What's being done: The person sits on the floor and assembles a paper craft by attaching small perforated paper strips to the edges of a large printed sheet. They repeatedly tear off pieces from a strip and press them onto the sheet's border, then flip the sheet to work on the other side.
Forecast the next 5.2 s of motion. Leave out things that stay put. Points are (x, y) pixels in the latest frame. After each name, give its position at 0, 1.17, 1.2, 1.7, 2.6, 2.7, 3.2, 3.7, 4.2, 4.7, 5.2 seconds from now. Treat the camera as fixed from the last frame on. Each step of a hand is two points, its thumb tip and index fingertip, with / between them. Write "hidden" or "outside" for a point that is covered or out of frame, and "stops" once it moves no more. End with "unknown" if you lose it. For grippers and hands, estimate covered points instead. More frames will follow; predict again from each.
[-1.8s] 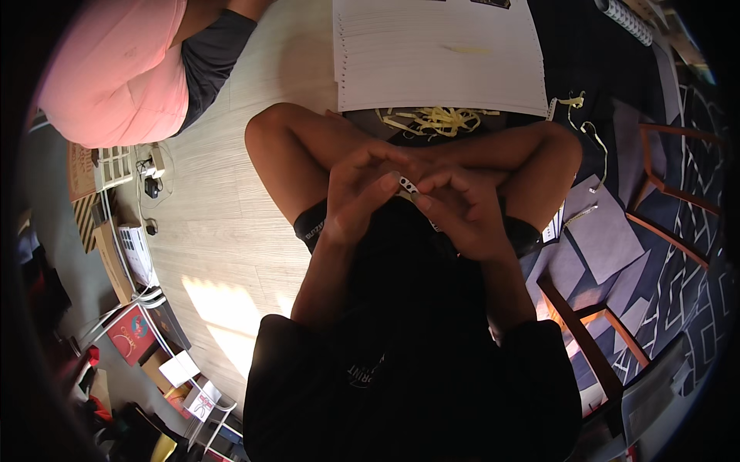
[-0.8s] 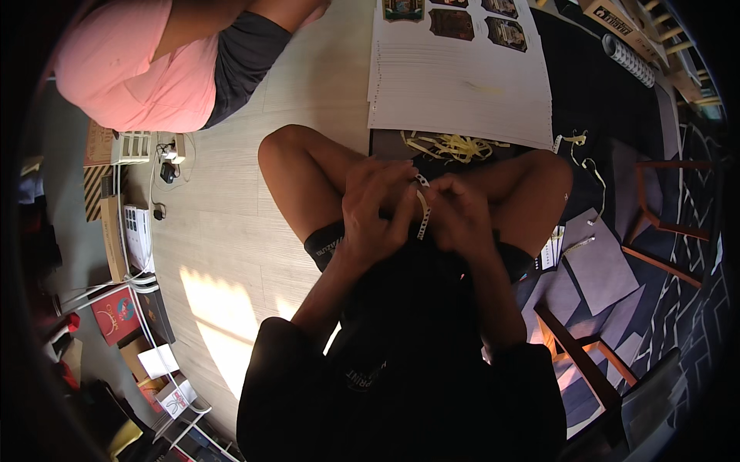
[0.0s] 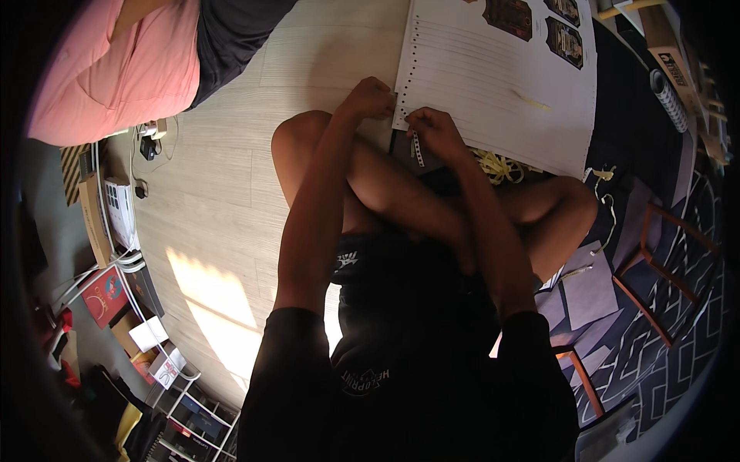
white perforated paper strip: (416, 147) (413, 147) (412, 147) (408, 145) (416, 156) (415, 154) (408, 149) (410, 152) (408, 153) (397, 143) (392, 141)
left hand: (395, 101)/(387, 92) (400, 108)/(386, 102) (400, 109)/(387, 103) (399, 117)/(387, 118) (398, 118)/(388, 118) (399, 115)/(391, 118) (398, 117)/(392, 122) (391, 115)/(392, 120) (383, 116)/(383, 113) (390, 119)/(389, 115) (391, 120)/(390, 116)
right hand: (409, 120)/(407, 124) (405, 122)/(404, 127) (405, 122)/(404, 127) (403, 122)/(403, 124) (408, 139)/(407, 125) (408, 132)/(409, 118) (404, 130)/(406, 121) (402, 131)/(406, 120) (401, 135)/(405, 128) (401, 139)/(413, 141) (397, 136)/(411, 144)

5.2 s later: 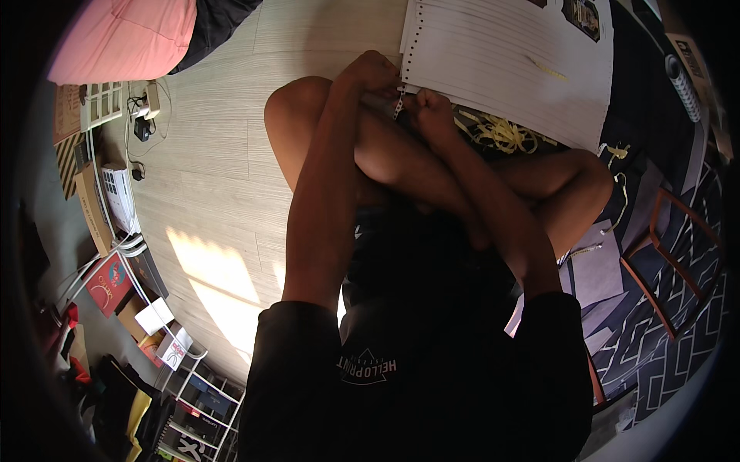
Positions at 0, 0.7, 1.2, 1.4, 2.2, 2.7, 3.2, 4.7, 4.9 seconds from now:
white perforated paper strip: (399, 105) (397, 106) (397, 106) (397, 106) (399, 106) (400, 112) (424, 131) (613, 83) (614, 85)
left hand: (398, 83)/(396, 79) (404, 87)/(400, 85) (396, 85)/(398, 86) (395, 84)/(399, 87) (401, 79)/(399, 86) (402, 76)/(398, 85) (396, 89)/(388, 86) (598, 66)/(605, 56) (598, 66)/(606, 57)
right hand: (404, 99)/(420, 108) (403, 97)/(420, 106) (402, 98)/(418, 106) (402, 100)/(416, 108) (404, 93)/(403, 90) (400, 100)/(397, 95) (440, 112)/(429, 98) (609, 70)/(606, 67) (608, 69)/(606, 67)

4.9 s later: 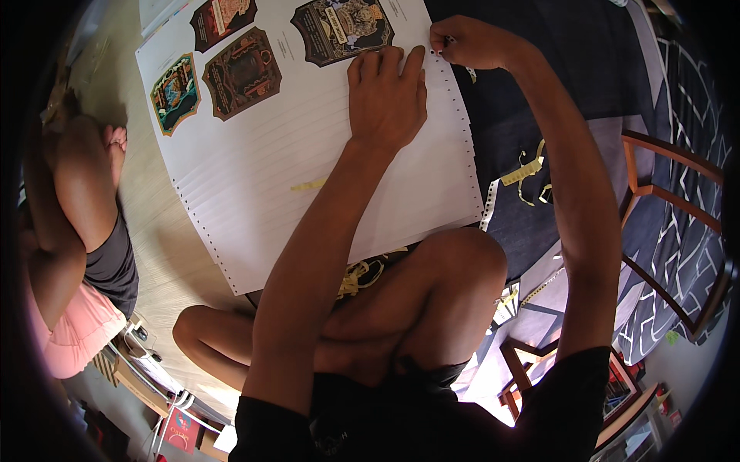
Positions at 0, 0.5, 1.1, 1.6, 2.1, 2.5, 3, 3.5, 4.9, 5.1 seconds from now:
white perforated paper strip: (469, 70) (472, 72) (498, 82) (477, 106) (473, 107) (470, 88) (497, 77) (490, 112) (579, 203) (588, 205)
left hand: (419, 75)/(421, 49) (417, 81)/(430, 54) (421, 76)/(425, 42) (420, 75)/(416, 41) (420, 74)/(414, 45) (421, 75)/(416, 46) (435, 85)/(438, 60) (463, 97)/(464, 80) (559, 209)/(577, 153) (567, 211)/(589, 159)
right hand: (447, 54)/(443, 54) (442, 54)/(442, 51) (492, 67)/(466, 49) (466, 92)/(440, 61) (462, 92)/(437, 58) (462, 91)/(440, 59) (494, 88)/(490, 45) (496, 144)/(502, 76) (588, 241)/(642, 177) (583, 240)/(637, 182)

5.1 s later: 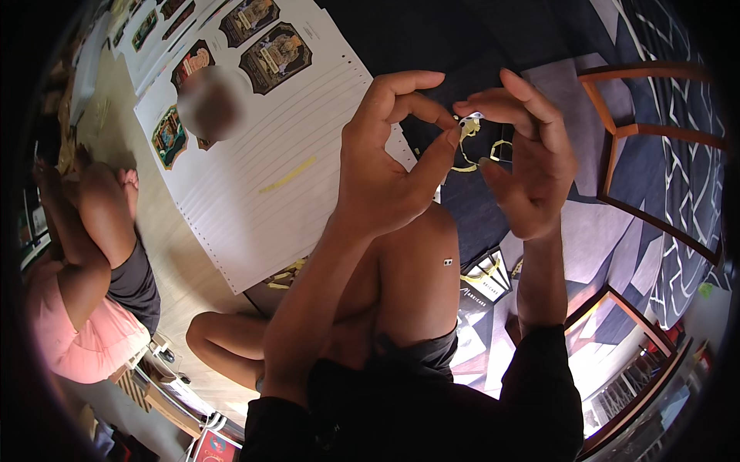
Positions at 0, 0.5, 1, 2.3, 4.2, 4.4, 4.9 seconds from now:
white perforated paper strip: (466, 121) (445, 126) (460, 112) (447, 138) (389, 78) (374, 70) (368, 69)
left hand: (451, 137)/(440, 78) (446, 137)/(432, 79) (401, 132)/(439, 119) (416, 128)/(393, 95) (348, 100)/(343, 81) (352, 96)/(347, 77) (357, 89)/(355, 65)
right hand: (491, 164)/(503, 74) (491, 140)/(502, 82) (476, 133)/(458, 118) (462, 164)/(471, 149) (399, 82)/(399, 79) (383, 72)/(384, 71) (372, 71)/(376, 70)

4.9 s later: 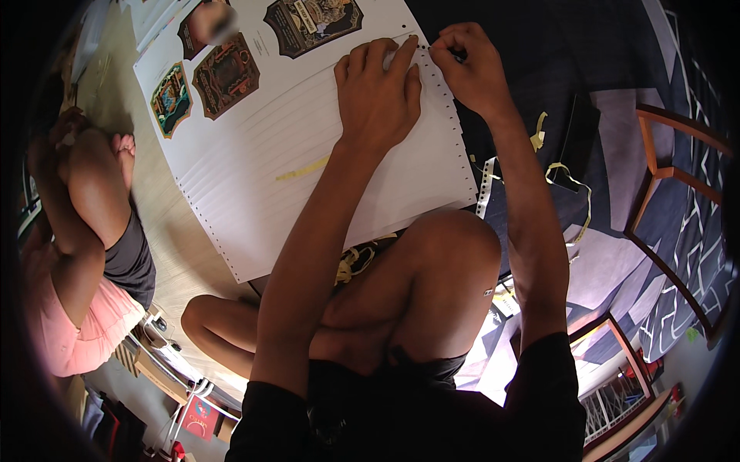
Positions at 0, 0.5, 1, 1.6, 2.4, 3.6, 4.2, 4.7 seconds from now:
white perforated paper strip: (428, 47) (432, 52) (431, 58) (434, 63) (448, 83) (450, 75) (450, 81) (452, 87)
left hand: (414, 70)/(417, 41) (415, 73)/(417, 43) (418, 81)/(426, 54) (414, 83)/(412, 54) (422, 82)/(427, 62) (419, 89)/(428, 62) (419, 90)/(429, 61) (422, 99)/(434, 74)
right hand: (434, 51)/(437, 51) (439, 58)/(439, 54) (435, 64)/(438, 59) (443, 73)/(437, 67) (449, 94)/(445, 75) (460, 82)/(454, 79) (459, 87)/(454, 84) (460, 95)/(456, 90)

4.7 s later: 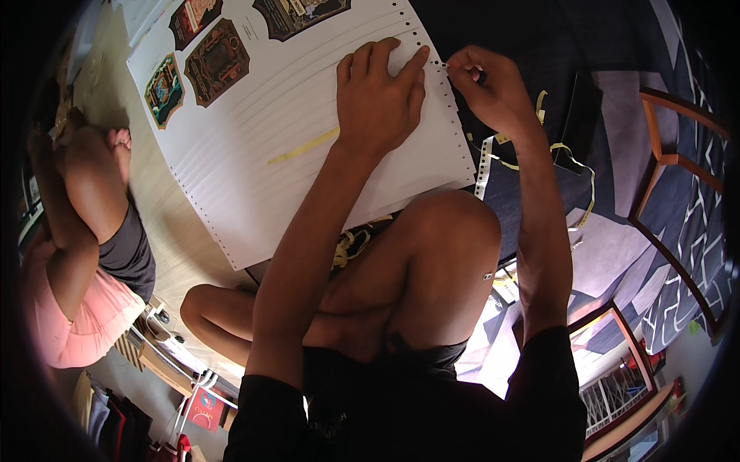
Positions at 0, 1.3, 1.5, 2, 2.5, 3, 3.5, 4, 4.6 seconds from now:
white perforated paper strip: (446, 65) (452, 75) (451, 77) (451, 84) (449, 88) (461, 90) (456, 100) stops
left hand: (415, 77)/(427, 51) (425, 95)/(428, 59) (429, 98)/(439, 67) (429, 98)/(440, 68) (426, 111)/(442, 81) (428, 108)/(440, 78) (448, 105)/(443, 77) (442, 103)/(436, 79) (430, 103)/(432, 78)
right hand: (455, 72)/(451, 68) (460, 78)/(453, 51) (461, 78)/(454, 49) (461, 86)/(451, 58) (454, 85)/(443, 57) (467, 97)/(461, 69) (469, 122)/(462, 83) (468, 121)/(466, 87) (461, 107)/(454, 108)

